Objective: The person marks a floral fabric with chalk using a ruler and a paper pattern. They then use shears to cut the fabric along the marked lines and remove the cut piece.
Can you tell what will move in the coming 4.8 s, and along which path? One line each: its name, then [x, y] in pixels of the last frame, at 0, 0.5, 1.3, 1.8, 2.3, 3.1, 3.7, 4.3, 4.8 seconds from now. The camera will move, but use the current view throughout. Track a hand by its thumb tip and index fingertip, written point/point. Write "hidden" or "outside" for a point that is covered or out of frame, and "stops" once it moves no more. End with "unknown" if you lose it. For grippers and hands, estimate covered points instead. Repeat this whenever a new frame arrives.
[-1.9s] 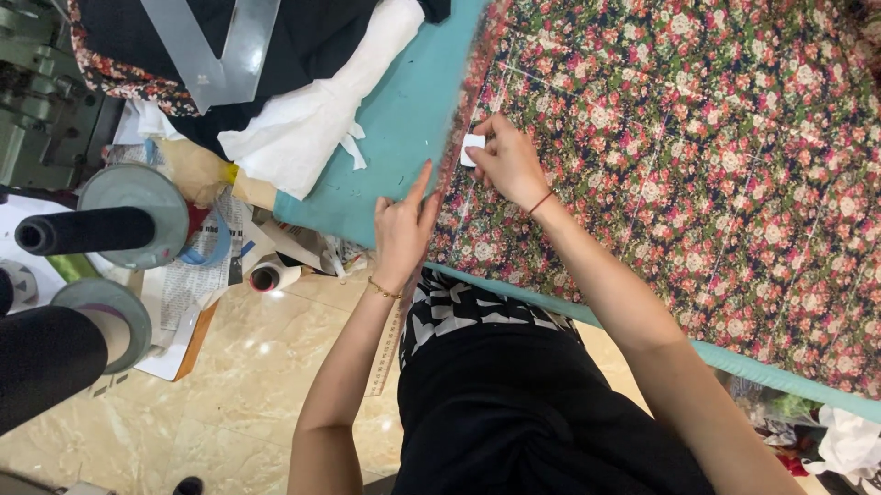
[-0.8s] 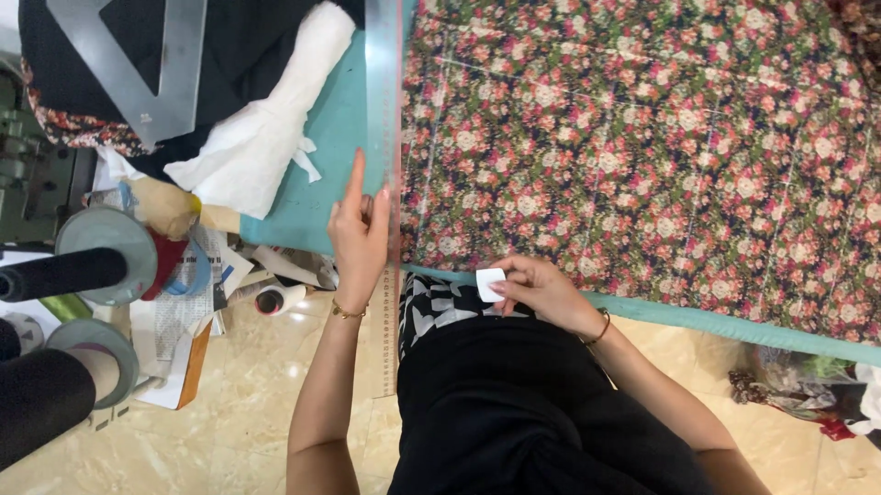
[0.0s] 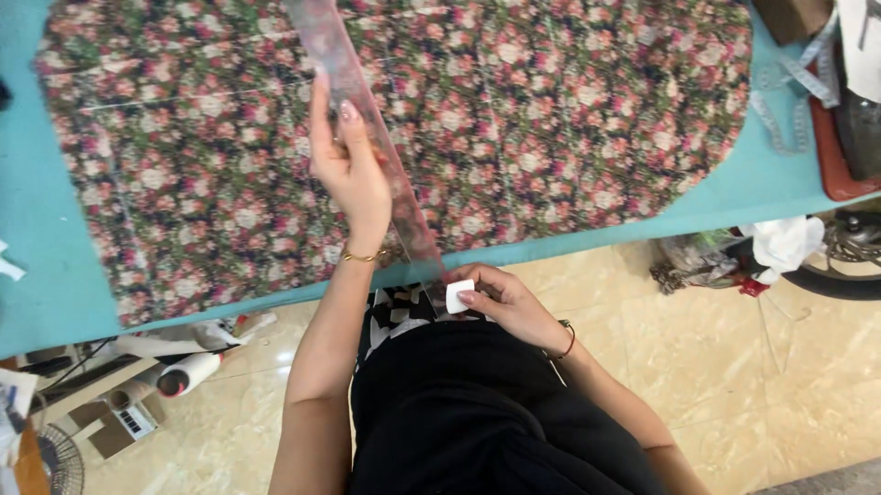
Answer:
long clear ruler with pink edge: [361, 131] [426, 117] [431, 137] [520, 148] [522, 158] [518, 168] stops
white square tailor's chalk: [460, 296] [493, 281] [534, 188] [555, 85] [540, 64] [537, 174] [538, 114] [535, 120] [540, 212]
left hand: [347, 116]/[321, 78] [420, 121]/[414, 98] [421, 177]/[409, 139] [512, 193]/[504, 159] [522, 192]/[510, 161] [517, 195]/[503, 165] [523, 202]/[509, 171] [520, 204]/[507, 173] [518, 202]/[502, 173]
right hand: [463, 295]/[460, 298] [497, 282]/[495, 282] [539, 192]/[537, 197] [559, 84]/[556, 68] [540, 61]/[542, 51] [538, 171]/[534, 166] [539, 111]/[536, 102] [535, 118]/[535, 108] [540, 210]/[534, 205]

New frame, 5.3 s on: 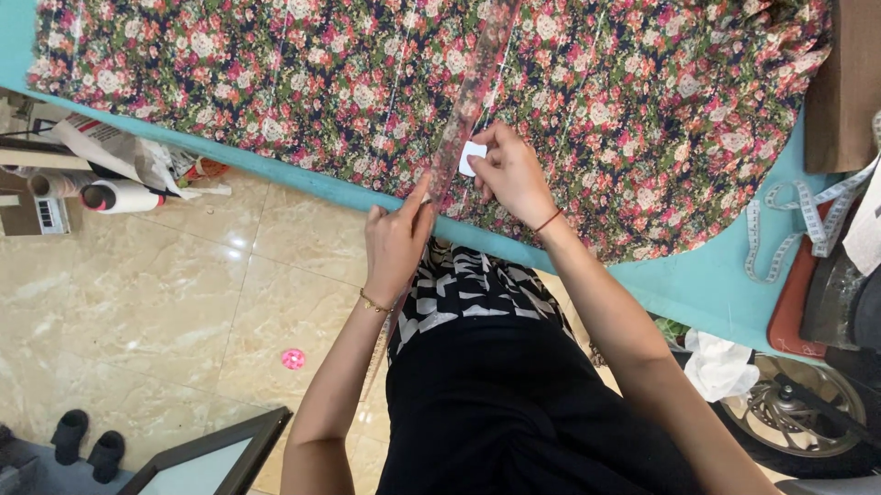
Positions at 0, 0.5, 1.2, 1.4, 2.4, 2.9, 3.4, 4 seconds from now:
long clear ruler with pink edge: [440, 176] [443, 174] [346, 76] [377, 51] [432, 61] [405, 38] [397, 38] [401, 46]
white square tailor's chalk: [472, 158] [445, 231] [472, 240] [531, 181] [585, 154] [408, 26] [458, 84] [509, 144]
left hand: [431, 208]/[427, 171] [433, 208]/[425, 174] [341, 71]/[345, 74] [396, 79]/[396, 85] [422, 125]/[416, 56] [421, 131]/[418, 68] [424, 143]/[424, 71] [419, 133]/[415, 62]
right hand: [471, 158]/[477, 148] [444, 231]/[447, 222] [473, 243]/[478, 235] [537, 187]/[545, 180] [589, 154]/[597, 158] [407, 28]/[414, 25] [491, 101]/[491, 106] [508, 143]/[523, 141]

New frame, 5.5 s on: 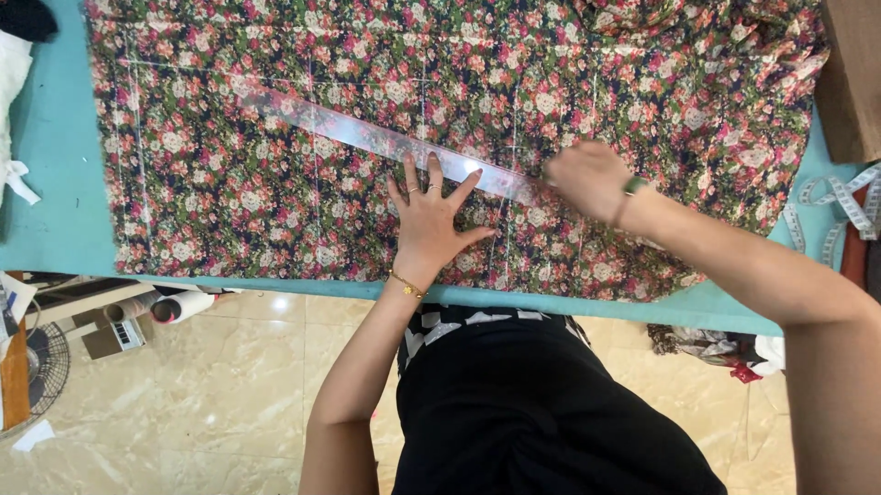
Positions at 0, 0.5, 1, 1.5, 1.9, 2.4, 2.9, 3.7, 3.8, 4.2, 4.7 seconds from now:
long clear ruler with pink edge: [447, 165] [453, 163] [511, 154] [737, 65] [778, 44] stops
white square tailor's chalk: hidden [560, 203] [604, 183] [801, 163] outside outside outside outside outside outside [714, 114]
white curved pattern template: hidden hidden hidden hidden outside outside outside outside outside outside [718, 120]
left hand: [494, 234]/[477, 171] [493, 231]/[481, 169] [531, 211]/[514, 156] [623, 243]/[616, 191] [648, 235]/[634, 185] [659, 225]/[640, 178] [664, 217]/[645, 170] [659, 222]/[641, 174] [656, 220]/[640, 173] [654, 218]/[638, 173] [622, 191]/[579, 147]
right hand: [565, 176]/[572, 184] [561, 207]/[572, 199] [610, 183]/[606, 181] [807, 164]/[820, 163] outside outside unknown

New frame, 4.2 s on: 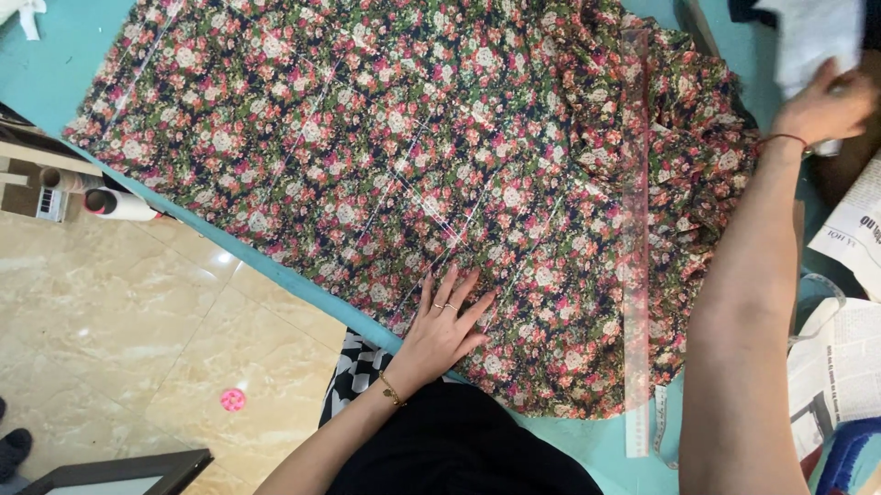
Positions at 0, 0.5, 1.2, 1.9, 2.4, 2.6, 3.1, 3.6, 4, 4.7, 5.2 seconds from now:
white square tailor's chalk: [698, 156] [568, 283] [521, 293] [515, 280] [515, 283] [511, 282] [512, 285] [446, 260] hidden hidden hidden
white curved pattern template: [818, 48] [457, 323] [339, 330] [331, 292] [345, 279] [349, 277] [369, 268] [441, 237] [425, 206] [427, 200] [437, 208]
left hand: [489, 340]/[492, 293] [464, 303]/[449, 246] [437, 259]/[424, 229] [445, 263]/[430, 213] [418, 251]/[418, 222] [416, 249]/[414, 223] [430, 196]/[427, 176] [427, 183]/[447, 154] [428, 189]/[448, 144] [416, 190]/[441, 155] [436, 169]/[447, 149]
right hand: [834, 57]/[838, 72] [590, 270]/[575, 272] [534, 284]/[534, 291] [529, 270]/[534, 284] [529, 276]/[538, 278] [525, 275]/[534, 278] [527, 278]/[529, 277] [456, 262]/[469, 247] [418, 213]/[418, 201] [400, 201]/[400, 186] [381, 149]/[396, 138]

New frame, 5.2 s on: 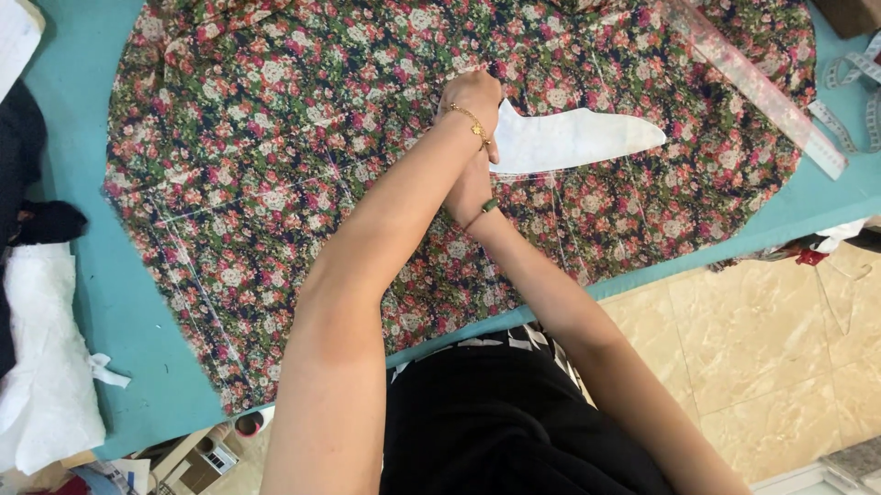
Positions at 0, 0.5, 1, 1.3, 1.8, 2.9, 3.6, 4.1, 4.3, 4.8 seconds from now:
white square tailor's chalk: hidden hidden hidden hidden [659, 136] outside outside stops
white curved pattern template: [551, 140] [552, 136] [566, 140] [577, 143] [603, 142] outside stops
left hand: [480, 133]/[471, 111] [493, 167]/[466, 113] [490, 163]/[463, 121] [502, 171]/[463, 124] [505, 170]/[461, 128] [597, 280]/[583, 266] [629, 274]/[596, 250] [636, 275]/[599, 245] [648, 270]/[608, 241] [663, 262]/[623, 233]
right hand: [435, 162]/[438, 141] [528, 173]/[530, 172] [523, 196]/[510, 180] [590, 168]/[587, 162] [604, 135]/[617, 125] [842, 49]/[871, 26] outside outside outside outside

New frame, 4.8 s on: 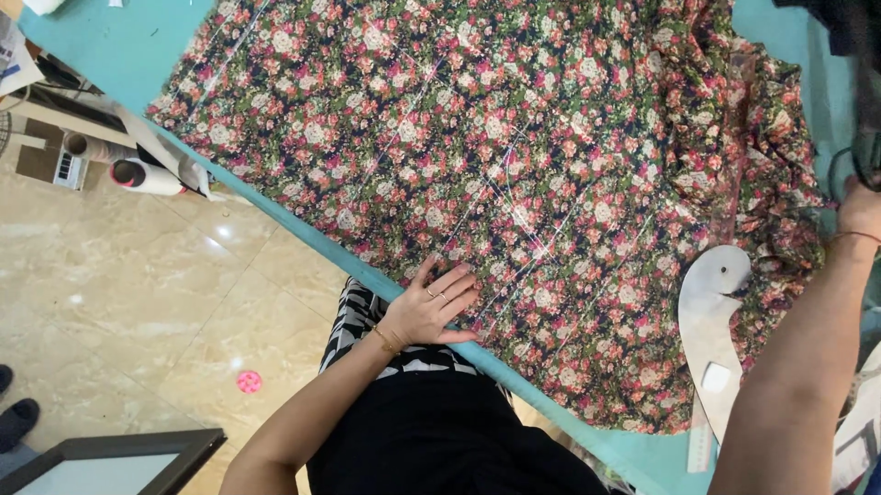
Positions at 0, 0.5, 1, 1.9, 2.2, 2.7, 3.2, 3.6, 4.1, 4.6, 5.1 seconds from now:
large dark tailor's shears: [862, 144] [720, 251] [492, 423] [417, 438] [426, 420] [446, 385] [449, 377] [449, 374] [457, 357] [466, 344] [466, 340]
left hand: [476, 338]/[474, 292] [474, 328]/[475, 290] [445, 336]/[457, 324] [427, 324]/[466, 307] [426, 323]/[465, 303] [424, 320]/[459, 300] stops

